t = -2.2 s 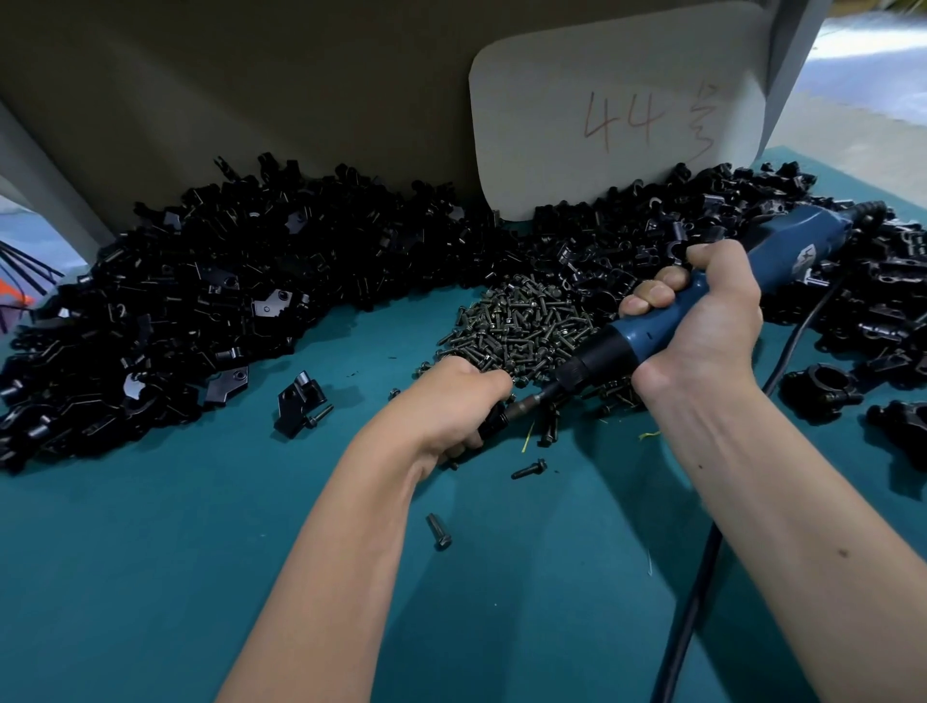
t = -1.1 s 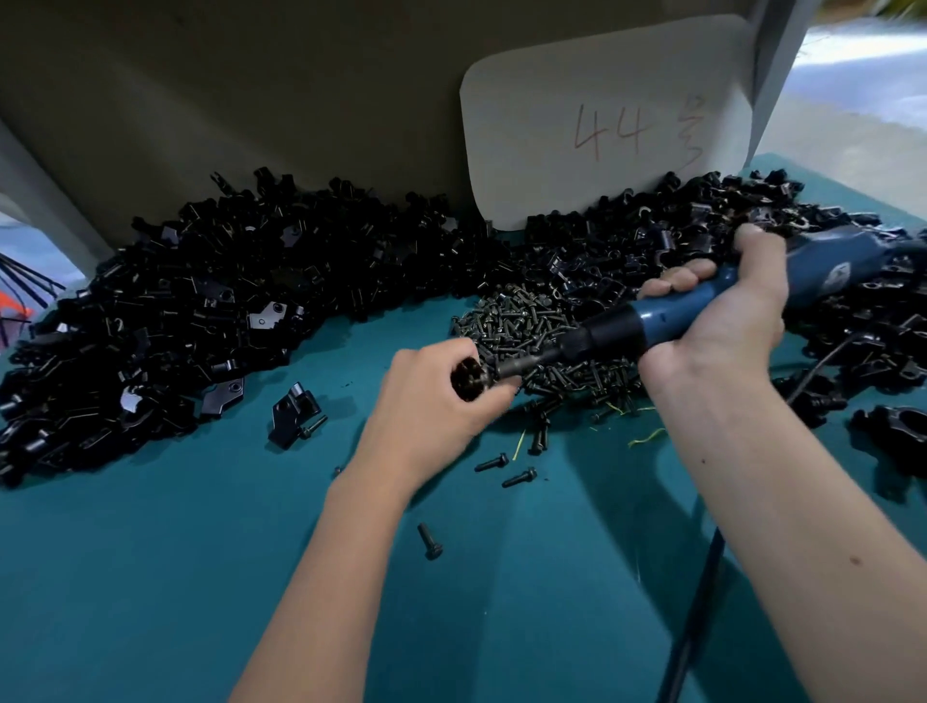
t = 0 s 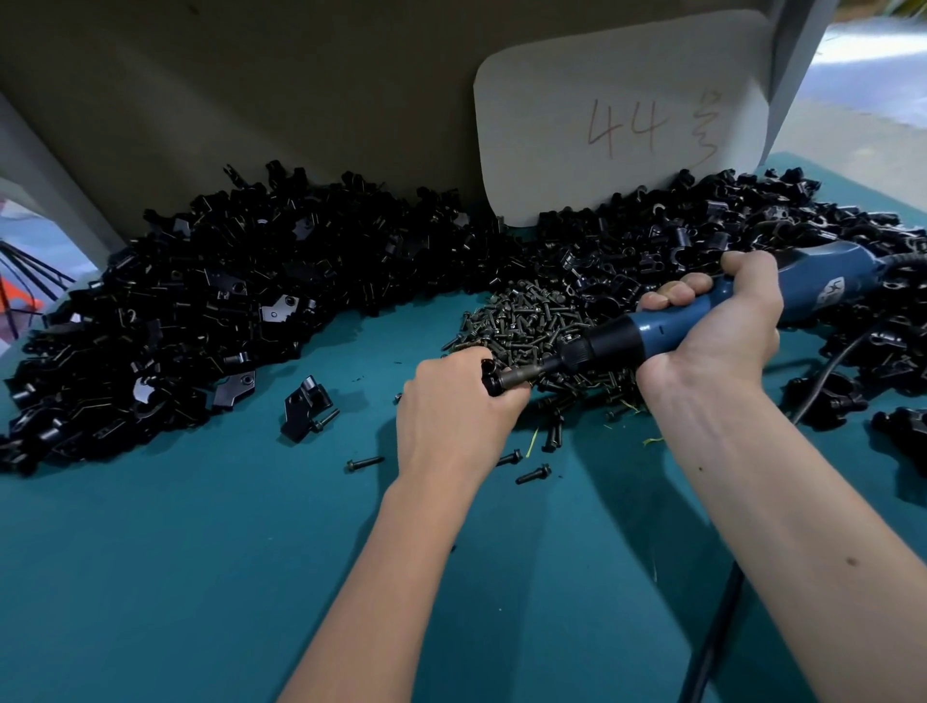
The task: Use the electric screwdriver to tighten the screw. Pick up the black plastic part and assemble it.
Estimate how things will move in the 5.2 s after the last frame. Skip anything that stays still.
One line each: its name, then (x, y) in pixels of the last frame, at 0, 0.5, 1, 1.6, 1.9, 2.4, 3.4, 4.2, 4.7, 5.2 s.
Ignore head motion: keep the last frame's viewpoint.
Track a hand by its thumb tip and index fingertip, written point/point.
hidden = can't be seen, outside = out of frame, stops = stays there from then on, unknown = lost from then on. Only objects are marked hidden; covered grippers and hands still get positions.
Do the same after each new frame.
blue electric screwdriver: (698, 317) (683, 328) (678, 328) (687, 324) (698, 322) (744, 289) (561, 352) (562, 380) stops
black plastic clamp assembly: (490, 378) (484, 383) (480, 384) (491, 376) (498, 376) (432, 363) (472, 373) (887, 391) hidden hidden
left hand: (512, 381)/(484, 400) (504, 382)/(478, 404) (502, 384)/(474, 409) (501, 359)/(478, 393) (511, 361)/(481, 397) (448, 345)/(426, 389) (441, 310)/(458, 347) outside/(905, 386) (854, 347)/(881, 364) (811, 345)/(826, 368)
right hand: (699, 260)/(709, 282) (683, 274)/(693, 297) (679, 277)/(690, 297) (691, 273)/(702, 295) (701, 268)/(711, 288) (782, 188)/(752, 234) (559, 309)/(611, 290) (855, 328)/(886, 358) (881, 334)/(858, 306) (880, 265)/(848, 286)

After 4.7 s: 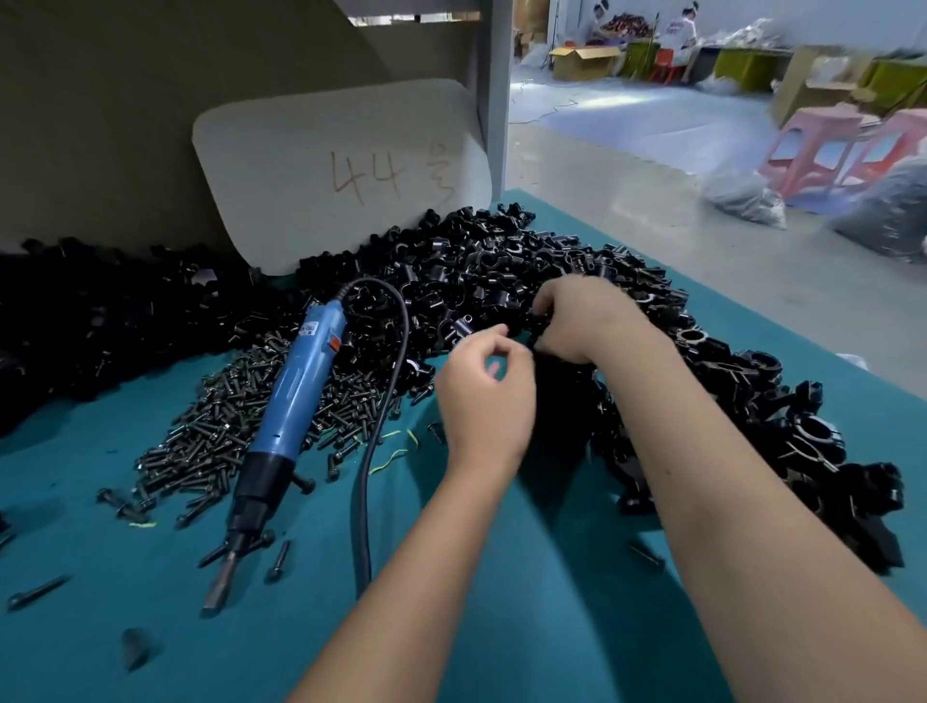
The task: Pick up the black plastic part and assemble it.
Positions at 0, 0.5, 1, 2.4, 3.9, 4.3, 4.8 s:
black plastic bracket: outside outside outside (175, 392) (153, 388) (91, 419) (17, 456)
curved black clamp cap: hidden hidden (222, 368) (218, 336) (185, 361) (122, 386) (43, 418)
left hand: (514, 353)/(530, 363) (477, 358)/(488, 376) (93, 410)/(94, 415) (167, 398)/(182, 359) (193, 388)/(177, 357) (184, 393)/(168, 370) (158, 389)/(138, 369)
right hand: (547, 335)/(535, 314) (528, 284)/(516, 302) (182, 421)/(194, 397) (210, 335)/(219, 308) (175, 345)/(171, 347) (112, 356)/(175, 327) (69, 378)/(172, 323)

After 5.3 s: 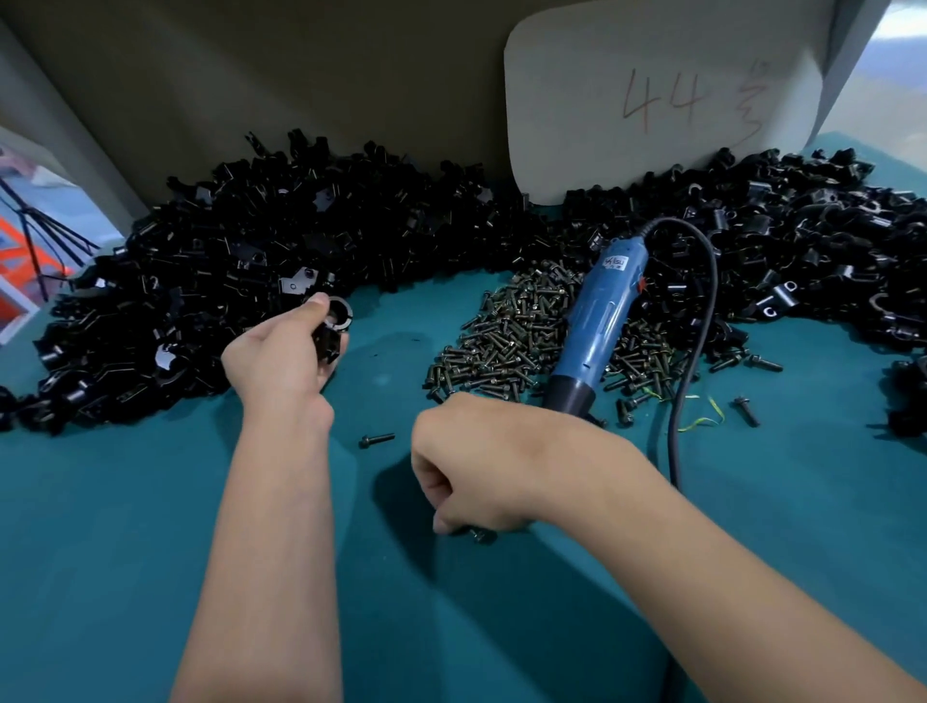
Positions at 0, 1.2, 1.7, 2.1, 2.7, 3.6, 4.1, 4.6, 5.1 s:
black plastic bracket: (327, 339) (397, 324) (444, 334) (481, 337) (488, 312) (507, 312) (506, 314) (504, 319) (506, 325)
curved black clamp cap: (338, 310) (405, 290) (447, 297) (486, 297) (496, 277) (516, 284) (516, 283) (508, 289) (516, 301)
dark metal screw: (377, 439) hidden (528, 283) (527, 281) (516, 266) (526, 261) (532, 259) (524, 267) (517, 274)
left hand: (328, 297)/(318, 310) (392, 288)/(391, 298) (471, 312)/(465, 306) (508, 320)/(497, 299) (511, 298)/(518, 276) (502, 257)/(542, 269) (509, 268)/(548, 275) (506, 255)/(556, 277) (512, 262)/(539, 283)
right hand: (446, 520)/(462, 507) (391, 457)/(405, 451) (541, 260)/(539, 292) (538, 267)/(529, 297) (520, 275)/(516, 275) (528, 269)/(522, 269) (535, 271)/(563, 277) (514, 278)/(526, 283) (525, 280)/(516, 286)

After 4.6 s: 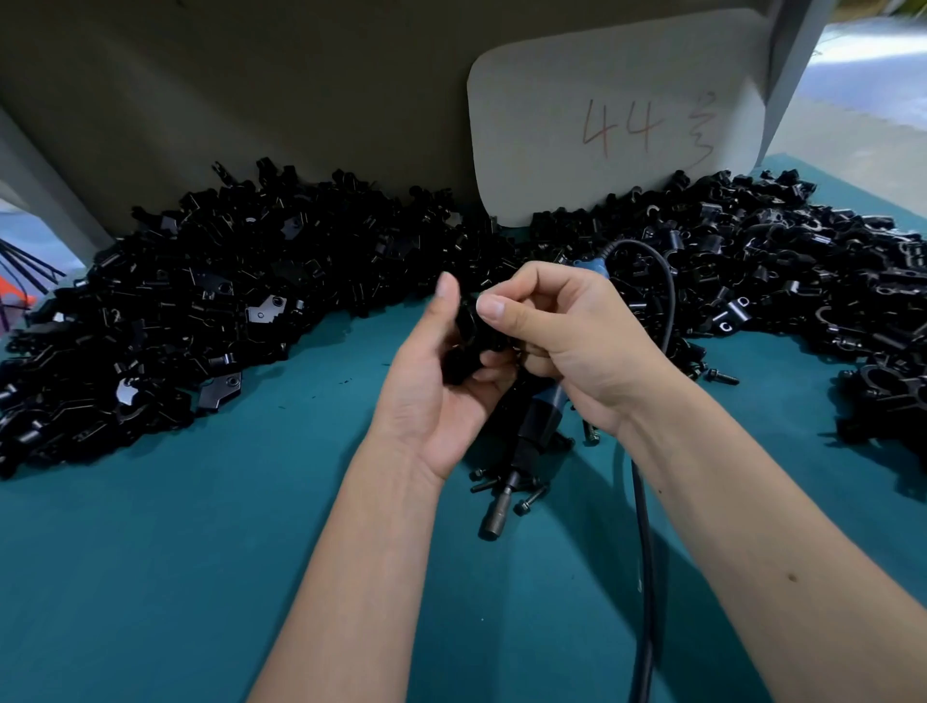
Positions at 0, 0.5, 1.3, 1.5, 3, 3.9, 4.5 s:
black plastic bracket: (468, 345) (470, 350) (469, 351) (470, 348) (471, 348) (466, 345) (493, 328)
curved black clamp cap: (471, 316) (479, 327) (481, 326) (481, 324) (481, 323) (470, 314) (499, 303)
left hand: (467, 283)/(517, 303) (474, 289)/(500, 309) (471, 289)/(496, 312) (471, 288)/(510, 316) (473, 299)/(504, 311) (457, 302)/(480, 315) (490, 306)/(491, 300)
right hand: (475, 305)/(485, 311) (486, 307)/(478, 313) (503, 302)/(478, 306) (506, 301)/(485, 305) (492, 296)/(486, 310) (566, 308)/(537, 286) (537, 255)/(549, 239)

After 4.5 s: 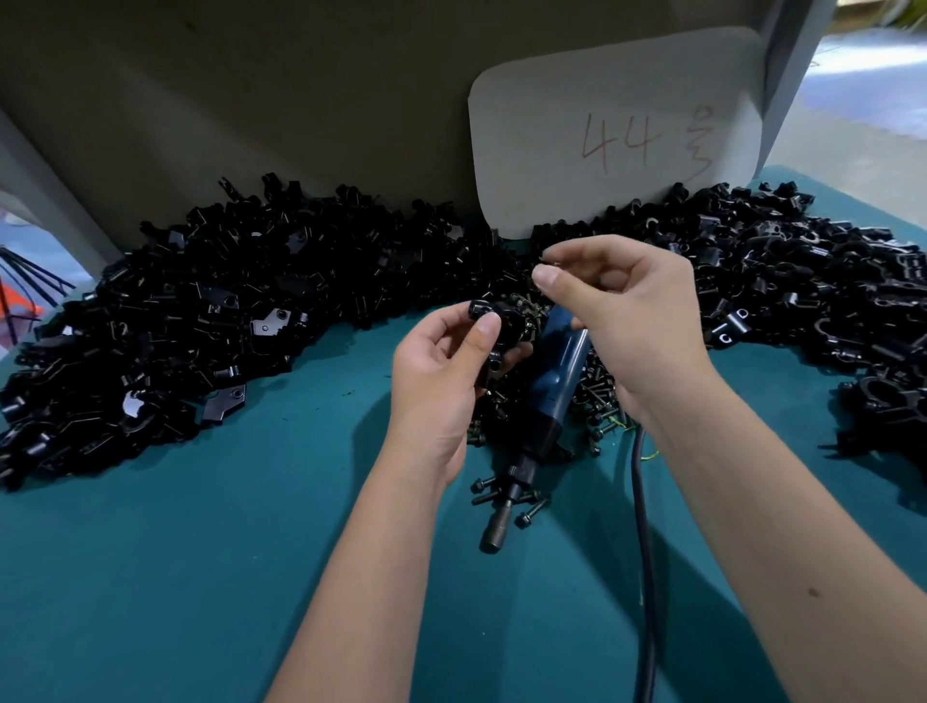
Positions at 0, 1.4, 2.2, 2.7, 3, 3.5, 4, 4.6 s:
black plastic bracket: (494, 341) (505, 329) (504, 334) (512, 348) (508, 348) (480, 340) (476, 353) (477, 356)
curved black clamp cap: (500, 316) (500, 307) (498, 308) (495, 309) (493, 310) (490, 311) (486, 327) (487, 335)
left hand: (491, 320)/(492, 314) (508, 333)/(492, 312) (501, 329)/(497, 312) (509, 338)/(505, 323) (504, 337)/(500, 326) (472, 322)/(482, 315) (491, 324)/(498, 324) (478, 317)/(512, 335)
right hand: (536, 270)/(548, 255) (508, 298)/(505, 297) (509, 289)/(501, 296) (495, 287)/(520, 316) (490, 300)/(498, 314) (521, 299)/(500, 297) (494, 303)/(497, 307) (516, 301)/(486, 308)

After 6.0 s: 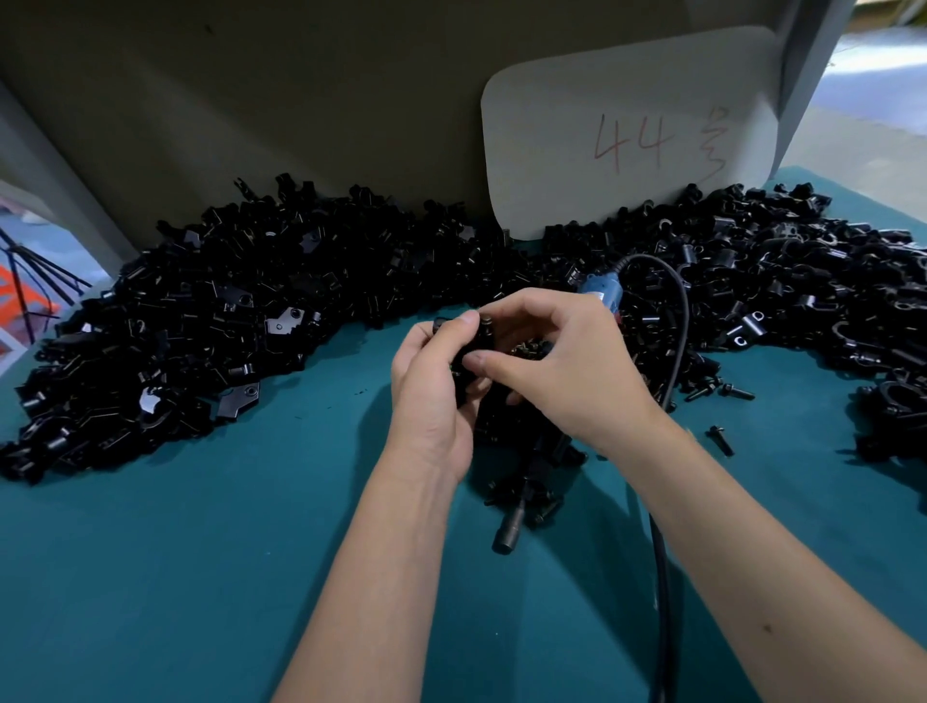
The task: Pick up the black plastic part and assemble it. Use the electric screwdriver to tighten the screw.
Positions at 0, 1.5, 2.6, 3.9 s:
blue electric screwdriver: (561, 406) (615, 289) (727, 268) (716, 272)
black plastic bracket: (466, 359) (466, 373) (496, 407) (505, 408)
left hand: (476, 319)/(469, 334) (472, 333)/(466, 363) (509, 383)/(489, 394) (517, 382)/(492, 386)
right hand: (472, 356)/(475, 325) (609, 237)/(609, 265) (714, 197)/(732, 220) (706, 207)/(728, 230)

